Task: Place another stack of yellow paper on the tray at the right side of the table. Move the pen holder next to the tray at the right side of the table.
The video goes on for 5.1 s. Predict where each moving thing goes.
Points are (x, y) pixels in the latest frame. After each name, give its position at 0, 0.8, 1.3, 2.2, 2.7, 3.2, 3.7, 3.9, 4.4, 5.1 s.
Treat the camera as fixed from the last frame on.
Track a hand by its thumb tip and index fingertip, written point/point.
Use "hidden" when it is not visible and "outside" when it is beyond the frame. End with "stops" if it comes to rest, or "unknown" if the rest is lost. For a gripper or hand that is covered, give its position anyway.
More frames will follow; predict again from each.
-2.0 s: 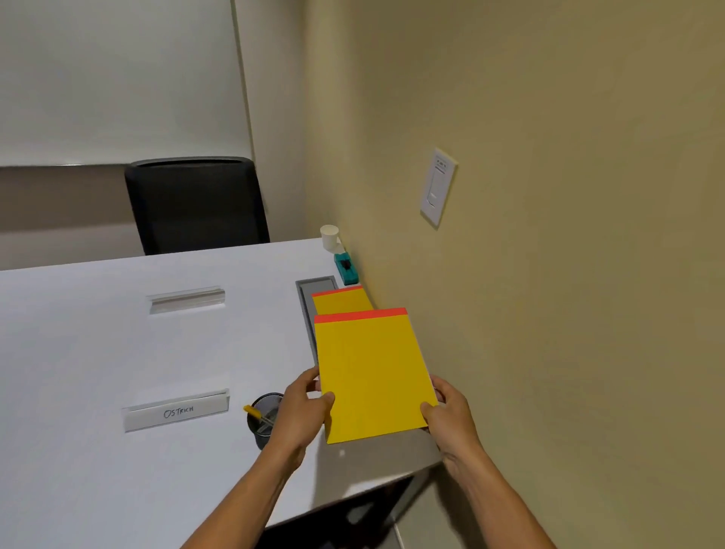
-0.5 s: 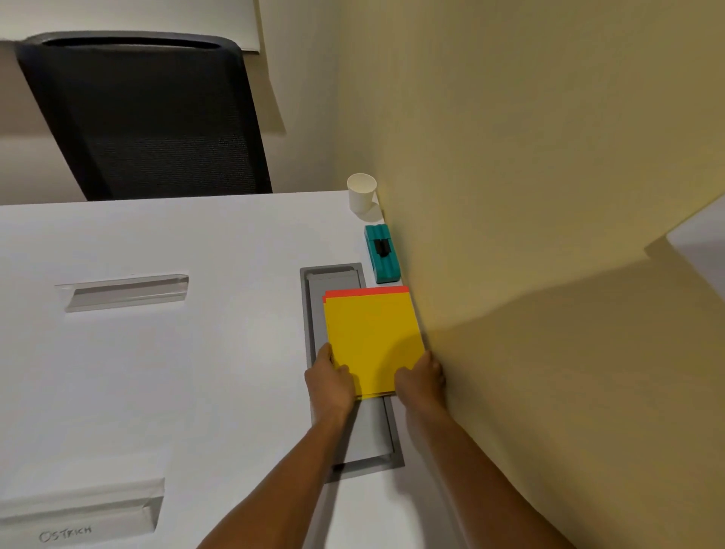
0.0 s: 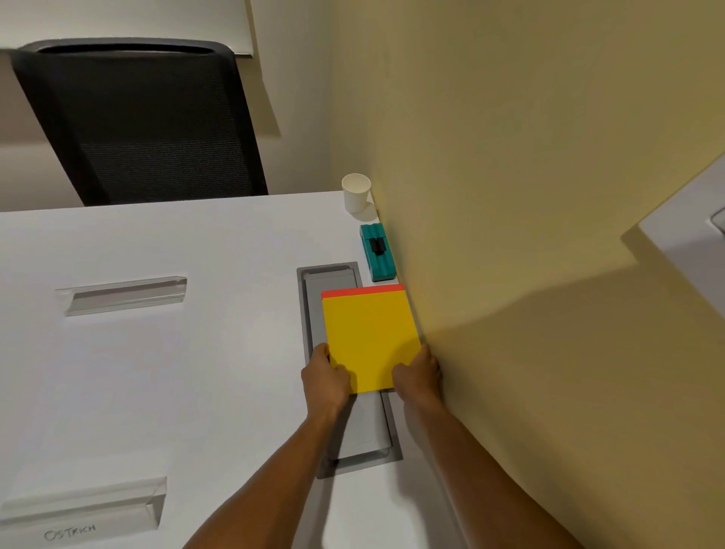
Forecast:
black mesh pen holder: outside outside outside outside (357, 467) (424, 419) (426, 415) (429, 414) stops
left hand: (335, 362)/(340, 357) (266, 403)/(254, 371) outside/(97, 520) outside outside stops
right hand: (401, 373)/(429, 343) (383, 443)/(390, 409) outside/(257, 537) outside/(235, 526) (334, 503)/(377, 430) (398, 435)/(456, 390) (398, 432)/(443, 396) (405, 438)/(445, 400) (320, 450)/(328, 401) (337, 392)/(339, 362)

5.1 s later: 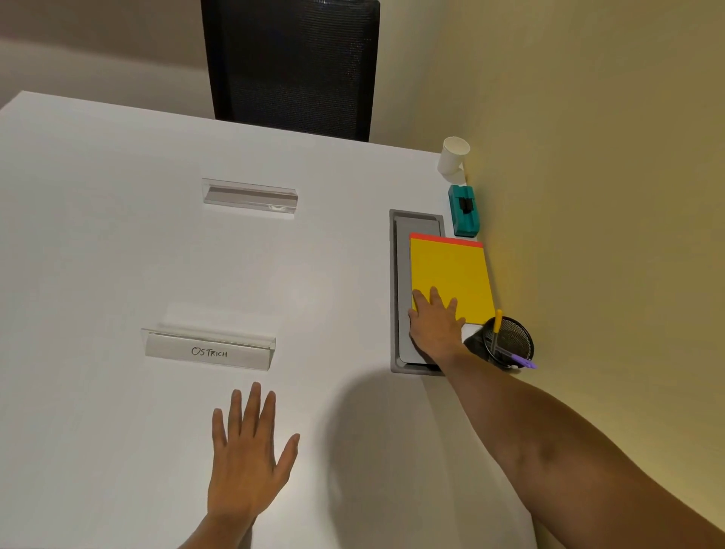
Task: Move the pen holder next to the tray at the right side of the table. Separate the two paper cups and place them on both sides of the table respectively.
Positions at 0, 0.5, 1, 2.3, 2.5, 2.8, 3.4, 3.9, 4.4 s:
right hand: (414, 314)/(418, 292) (413, 314)/(420, 294) (403, 322)/(418, 297) outside unknown

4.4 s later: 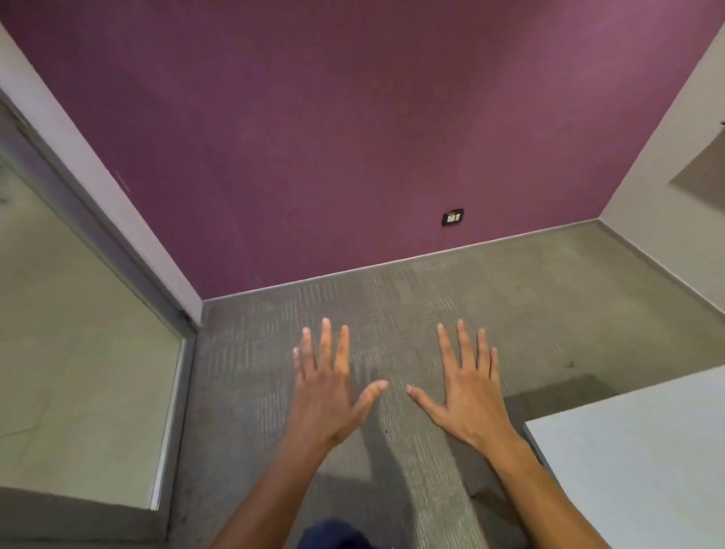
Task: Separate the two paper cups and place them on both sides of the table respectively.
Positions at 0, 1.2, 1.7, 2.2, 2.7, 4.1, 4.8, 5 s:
left hand: (381, 383)/(339, 329) (515, 165)/(503, 152) (618, 153)/(614, 140) (724, 135)/outside outside outside unknown
right hand: (409, 387)/(446, 327) (534, 181)/(567, 169) (620, 172)/(662, 160) (720, 152)/outside outside outside unknown

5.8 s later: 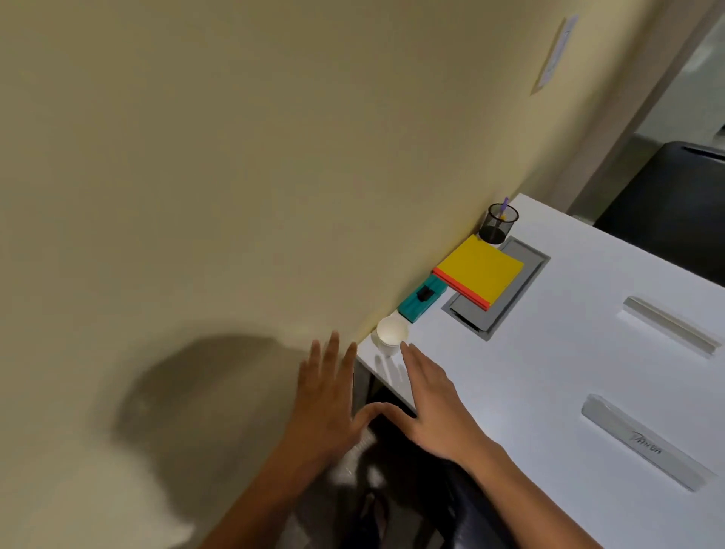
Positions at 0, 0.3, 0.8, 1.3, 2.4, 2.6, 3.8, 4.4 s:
white paper cup: (390, 335) (390, 335) (390, 335) (373, 351) (425, 509) outside hidden outside
white paper cup: hidden hidden hidden (384, 334) outside outside hidden hidden
left hand: (387, 404)/(348, 339) (387, 382)/(366, 327) (375, 390)/(355, 339) (378, 391)/(349, 333) outside/(413, 469) outside unknown
right hand: (375, 404)/(401, 342) (378, 357)/(399, 312) (383, 347)/(397, 314) (372, 342)/(389, 320) outside outside unknown

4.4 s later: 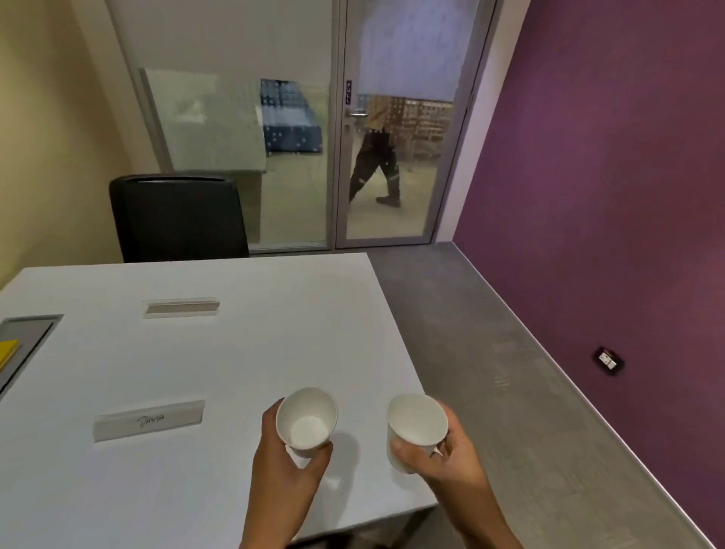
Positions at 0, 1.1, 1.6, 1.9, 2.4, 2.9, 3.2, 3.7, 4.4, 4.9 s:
white paper cup: (307, 423) (319, 389) (255, 412) (242, 412) (241, 424) stops
white paper cup: (416, 429) (412, 346) (352, 345) (337, 345) (323, 337) (338, 336) (386, 337) (529, 327) (553, 281) (500, 225)
left hand: (331, 450)/(301, 401) (341, 397)/(305, 379) (277, 423)/(244, 407) (260, 423)/(235, 407) (259, 441)/(211, 430) (270, 456)/(219, 458) (316, 420)/(275, 425) (466, 363)/(429, 349) (511, 307)/(487, 289) (468, 238)/(450, 224)
right hand: (391, 456)/(406, 404) (408, 364)/(399, 330) (348, 362)/(341, 335) (332, 362)/(326, 338) (316, 353)/(314, 330) (333, 351)/(329, 327) (380, 356)/(376, 326) (534, 339)/(514, 311) (549, 287)/(543, 271) (495, 227)/(494, 218)

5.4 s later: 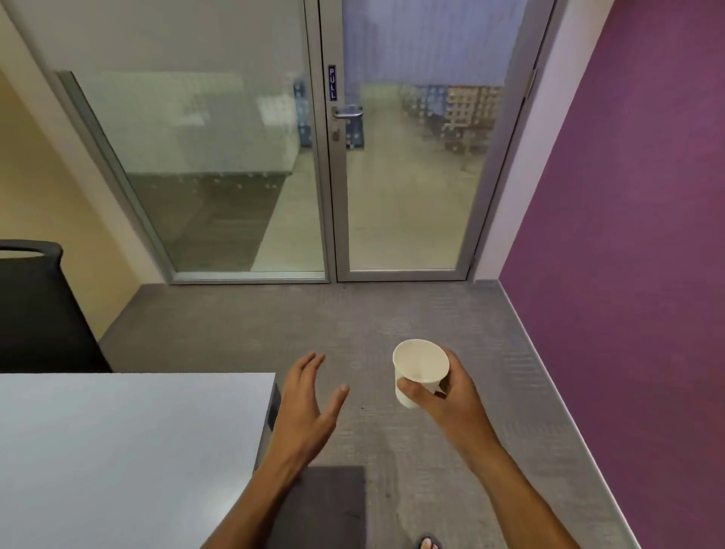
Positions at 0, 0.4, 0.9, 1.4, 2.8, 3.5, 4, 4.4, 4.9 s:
white paper cup: (419, 370) (421, 277) (343, 224) (279, 196) (83, 214) (3, 235) outside outside outside
left hand: (347, 385)/(324, 352) (372, 299)/(339, 283) (316, 243)/(293, 241) (261, 213)/(237, 215) (92, 250)/(58, 286) (50, 266)/(32, 301) (47, 358)/(41, 399) (45, 423)/(31, 474) (76, 443)/(61, 493)
right hand: (401, 383)/(419, 346) (411, 286)/(415, 267) (336, 231)/(341, 219) (273, 201)/(274, 193) (94, 216)/(61, 217) (20, 232)/outside outside outside (15, 417)/outside

